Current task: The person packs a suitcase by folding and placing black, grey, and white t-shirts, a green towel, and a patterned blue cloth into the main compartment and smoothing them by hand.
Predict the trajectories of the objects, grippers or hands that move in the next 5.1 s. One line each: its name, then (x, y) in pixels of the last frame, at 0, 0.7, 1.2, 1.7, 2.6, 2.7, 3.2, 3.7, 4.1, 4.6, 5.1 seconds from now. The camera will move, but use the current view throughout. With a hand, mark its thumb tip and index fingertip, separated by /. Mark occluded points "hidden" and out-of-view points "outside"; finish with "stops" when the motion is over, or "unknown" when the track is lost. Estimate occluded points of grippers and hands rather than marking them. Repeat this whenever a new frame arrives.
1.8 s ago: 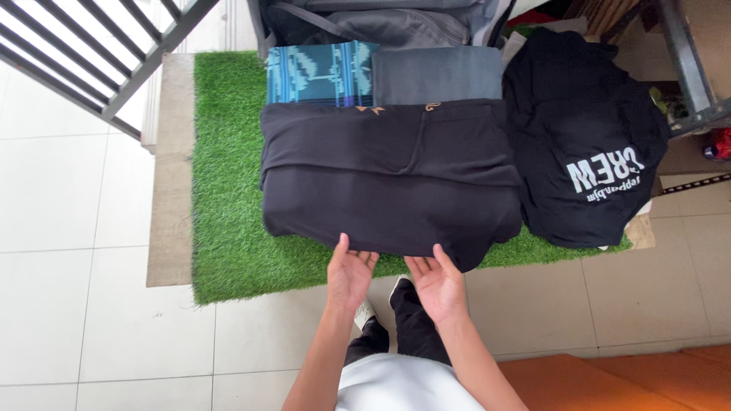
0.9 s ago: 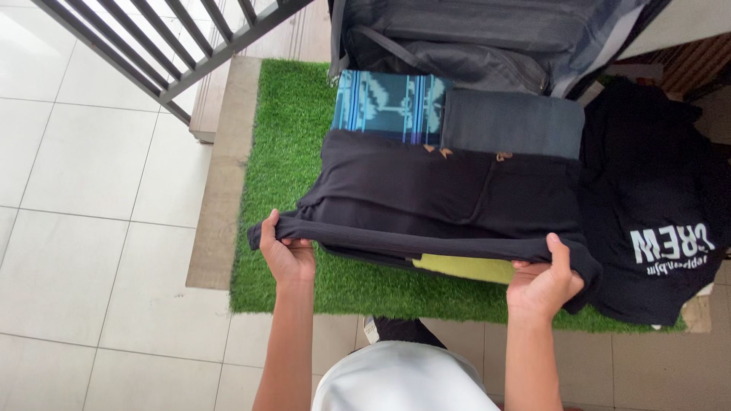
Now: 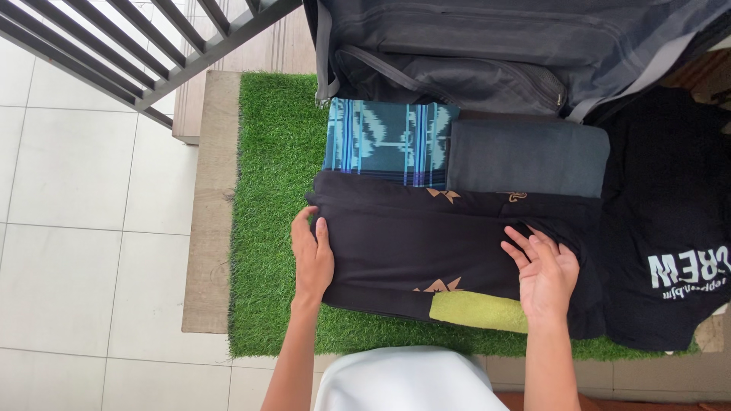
black t-shirt with tan cappuccino print: (451, 240) (471, 240) (471, 240) (458, 249) (469, 242) (469, 241) (484, 244) (461, 245) (460, 241) (467, 250) (462, 246)
left hand: (320, 220)/(314, 206) (431, 317)/(433, 311) (476, 370)/(478, 353) (536, 307)/(577, 283) (591, 197)/(628, 178) (588, 183)/(614, 166) (606, 208)/(637, 194) (535, 275)/(503, 256) (529, 251)/(503, 235) (533, 251)/(510, 225) (525, 245)/(515, 231)
right hand: (536, 236)/(537, 232) (537, 334)/(550, 296) (554, 339)/(580, 312) (567, 333)/(571, 316) (569, 253)/(567, 246) (578, 249)/(574, 243) (585, 243)/(557, 227) (587, 256)/(572, 228) (590, 260)/(574, 230) (588, 254)/(600, 209) (582, 266)/(588, 228)

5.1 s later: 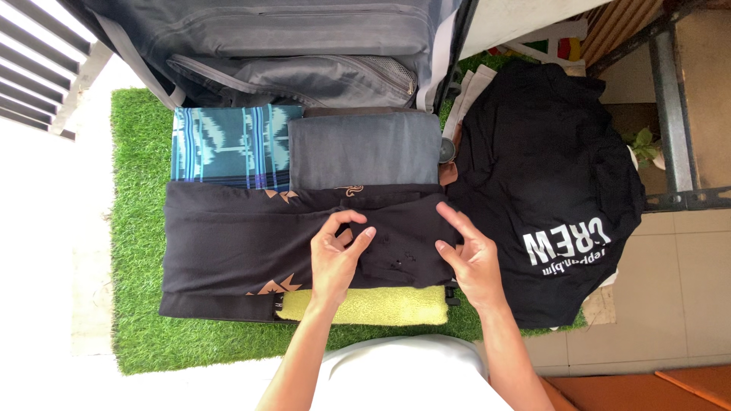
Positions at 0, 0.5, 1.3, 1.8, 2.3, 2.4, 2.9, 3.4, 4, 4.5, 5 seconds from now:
black t-shirt with tan cappuccino print: (306, 237) (308, 237) (310, 235) (307, 231) (309, 235) (309, 236) (329, 240) (304, 240) (300, 247) (288, 239) (293, 242)
left hand: (373, 232)/(366, 219) (375, 246)/(355, 199) (375, 247)/(356, 202) (391, 239)/(391, 215) (368, 240)/(359, 208) (326, 236)/(319, 210) (191, 232)/(203, 211) (210, 213)/(211, 205) (210, 221)/(230, 219) (159, 220)/(187, 207) (206, 239)/(240, 217)
right hand: (437, 248)/(440, 210) (437, 249)/(443, 196) (441, 240)/(450, 200) (401, 240)/(412, 203) (402, 241)/(424, 198) (403, 243)/(424, 201) (255, 257)/(266, 214) (212, 218)/(221, 204) (200, 228)/(207, 207) (200, 240)/(212, 201) (348, 219)/(314, 191)

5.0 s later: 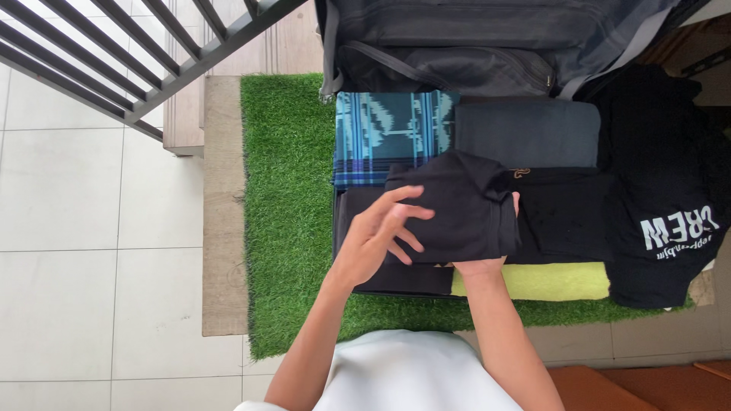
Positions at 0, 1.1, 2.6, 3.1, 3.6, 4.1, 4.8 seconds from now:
black t-shirt with tan cappuccino print: (485, 213) (503, 201) (505, 210) (532, 207) stops
left hand: (400, 212)/(416, 192) (440, 199)/(412, 173) (430, 213)/(422, 172) (500, 236)/(505, 219) (503, 263)/(510, 253) (505, 263)/(515, 249) (506, 252)/(510, 243)
right hand: (516, 195)/(477, 169) (555, 191)/(539, 170) (466, 204)/(468, 173) (546, 197)/(531, 167) (531, 188)/(546, 149) (456, 169)/(463, 171) (450, 170)/(463, 169)

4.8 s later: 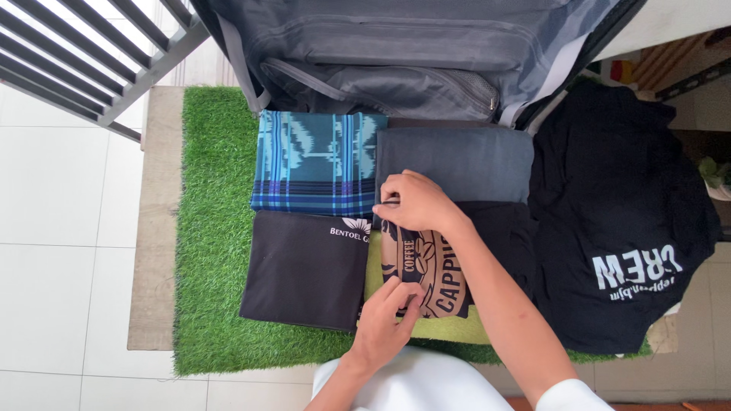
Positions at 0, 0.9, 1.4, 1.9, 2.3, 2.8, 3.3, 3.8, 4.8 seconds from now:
black t-shirt with tan cappuccino print: (453, 258) (454, 256) (504, 264) (510, 266) (452, 275) (451, 284) (454, 286) (454, 273) (459, 279)
left hand: (417, 303)/(420, 295) (395, 298)/(384, 282) (510, 335)/(499, 321) (456, 289)/(454, 263) (412, 276)/(427, 261) (413, 310)/(410, 283) (403, 272)/(395, 247) (410, 223)/(411, 219) (416, 263)/(411, 256)
right hand: (372, 210)/(389, 207) (405, 259)/(422, 216) (504, 253)/(478, 228) (498, 257)/(476, 242) (485, 269)/(467, 261) (495, 283)/(490, 256) (486, 288)/(496, 260) (503, 259)/(534, 235) (484, 287)/(492, 263)

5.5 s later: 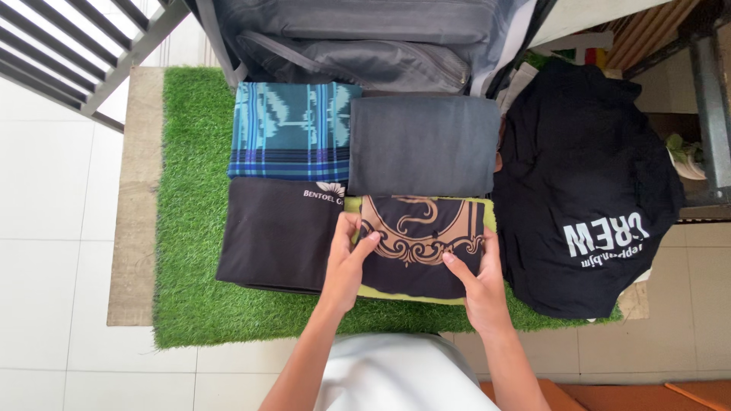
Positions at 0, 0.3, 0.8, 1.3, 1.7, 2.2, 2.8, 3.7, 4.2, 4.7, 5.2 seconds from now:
black t-shirt with tan cappuccino print: (420, 245) (372, 193) (295, 225) (291, 241) (292, 246) (276, 242) (288, 241) (281, 235) (286, 230) (286, 237) (288, 242)
left hand: (375, 235)/(367, 231) (314, 197)/(296, 191) (251, 209)/(250, 221) (245, 232)/(243, 232) (253, 209)/(255, 214) (242, 194)/(259, 196) (252, 183)/(257, 201) (293, 235)/(292, 199) (302, 238)/(296, 202) (297, 235)/(284, 196) (276, 228)/(256, 195)
right hand: (447, 256)/(467, 222) (397, 223)/(435, 181) (331, 241)/(353, 211) (336, 265)/(354, 237) (339, 268)/(354, 243) (322, 251)/(345, 221) (345, 190)/(349, 208) (302, 230)/(322, 196) (304, 231)/(324, 198) (305, 233)/(323, 199) (313, 235)/(334, 196)

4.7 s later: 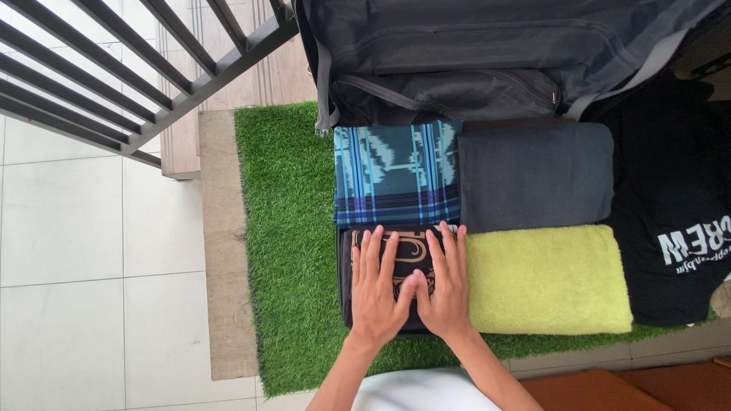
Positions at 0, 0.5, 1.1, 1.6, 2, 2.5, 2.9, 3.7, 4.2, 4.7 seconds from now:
black t-shirt with tan cappuccino print: (405, 280) (413, 285) (461, 297) (461, 297) (461, 297) (461, 297) (461, 297) (461, 297) hidden hidden
black CREW t-shirt: (674, 200) (674, 200) (674, 200) (674, 200) (643, 189) (658, 201) (657, 230) (695, 205) (492, 231) (475, 214)
left hand: (414, 275)/(391, 234) (391, 271)/(366, 239) (620, 302)/(624, 279) (662, 306)/(672, 282) (634, 308)/(634, 302) (692, 303)/(678, 302) (725, 385)/(680, 353) (606, 341)/(582, 338) (381, 323)/(372, 304) (446, 260)/(442, 251)
right hand: (418, 271)/(432, 234) (434, 275)/(451, 231) (607, 312)/(605, 289) (659, 314)/(658, 290) (646, 307)/(650, 303) (683, 297)/(645, 291) (673, 272)/(656, 266) outside/(711, 194) (482, 275)/(477, 239) (511, 235)/(512, 207)

